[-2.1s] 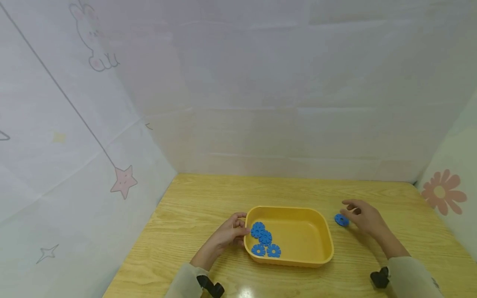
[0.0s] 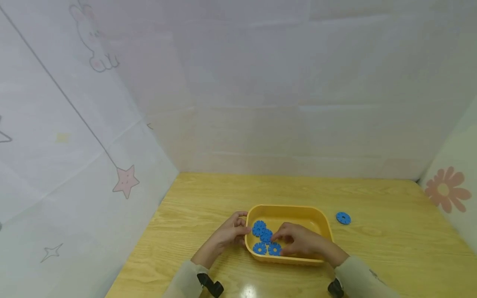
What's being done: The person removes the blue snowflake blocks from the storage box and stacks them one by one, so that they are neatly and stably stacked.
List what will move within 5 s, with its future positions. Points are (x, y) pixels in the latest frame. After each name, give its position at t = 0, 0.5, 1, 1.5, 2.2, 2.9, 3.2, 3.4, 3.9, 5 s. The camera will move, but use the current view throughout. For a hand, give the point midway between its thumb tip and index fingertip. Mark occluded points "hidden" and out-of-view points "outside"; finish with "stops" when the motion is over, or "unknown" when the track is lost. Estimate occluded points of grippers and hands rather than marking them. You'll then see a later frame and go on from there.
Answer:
blue snowflake block: (274, 249) (275, 250) (276, 249) (277, 248) (279, 247) (280, 243) (280, 243) (280, 244) (285, 237) (322, 219)
right hand: (270, 248) (269, 251) (270, 251) (270, 250) (271, 249) (272, 245) (273, 245) (273, 245) (277, 239) (315, 220)

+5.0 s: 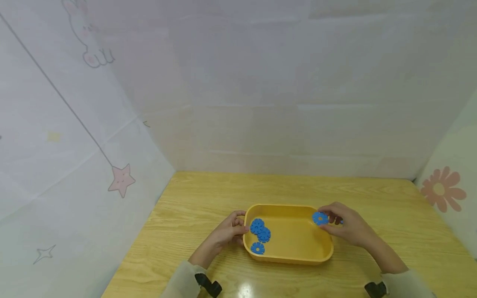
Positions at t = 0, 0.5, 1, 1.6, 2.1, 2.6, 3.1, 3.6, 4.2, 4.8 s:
blue snowflake block: (320, 219) (337, 214) (345, 213) (344, 215) stops
right hand: (313, 220) (330, 215) (337, 214) (336, 216) (334, 218) (334, 218) (334, 216) (324, 203) (294, 209) (271, 220)

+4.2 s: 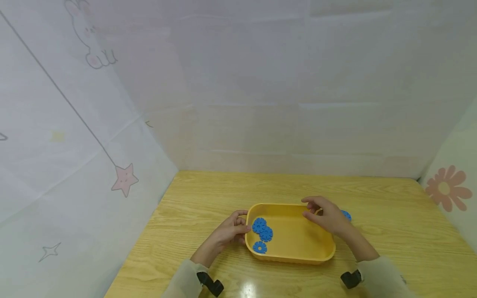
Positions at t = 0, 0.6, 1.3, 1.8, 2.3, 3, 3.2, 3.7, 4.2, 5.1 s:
blue snowflake block: (259, 248) (259, 248) (259, 248) (259, 248) (259, 247) (262, 245) (262, 246) (260, 246) (266, 236) (314, 214)
right hand: (296, 208) (272, 220) (257, 242) (255, 248) (254, 249) (255, 247) (255, 247) (253, 247) (259, 236) (309, 216)

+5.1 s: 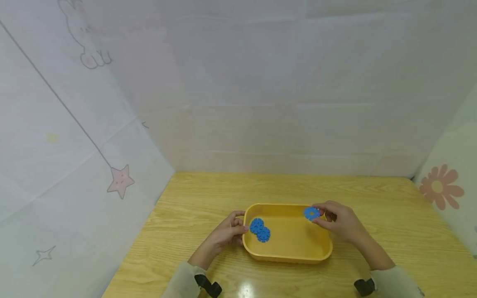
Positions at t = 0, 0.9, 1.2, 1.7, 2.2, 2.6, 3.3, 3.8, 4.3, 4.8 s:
blue snowflake block: (312, 214) (342, 208) (342, 210) (342, 213) stops
right hand: (307, 215) (337, 208) (337, 211) (336, 214) (335, 215) (334, 216) (335, 212) (315, 202) (288, 210) (272, 215)

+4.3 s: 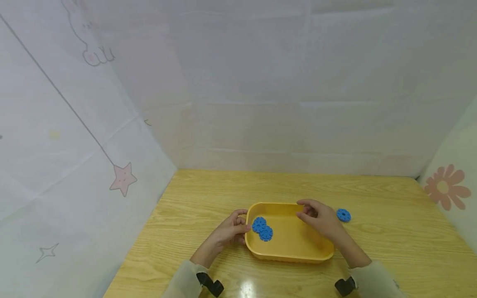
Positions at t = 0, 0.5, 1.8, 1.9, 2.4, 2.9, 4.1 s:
right hand: (291, 209) (274, 214) (251, 226) stops

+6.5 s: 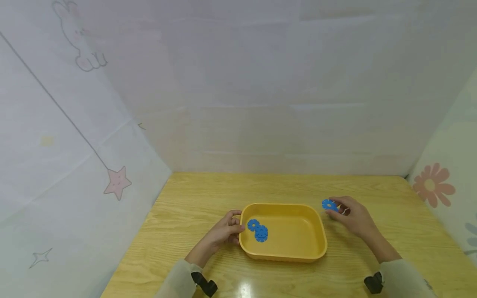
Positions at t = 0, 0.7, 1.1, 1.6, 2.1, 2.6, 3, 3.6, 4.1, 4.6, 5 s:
blue snowflake block: (329, 204) (337, 208) (337, 211) stops
right hand: (322, 205) (330, 209) (330, 211) (328, 213) (329, 213) (324, 197) (297, 202) (271, 212) (259, 219) (255, 227) (254, 232)

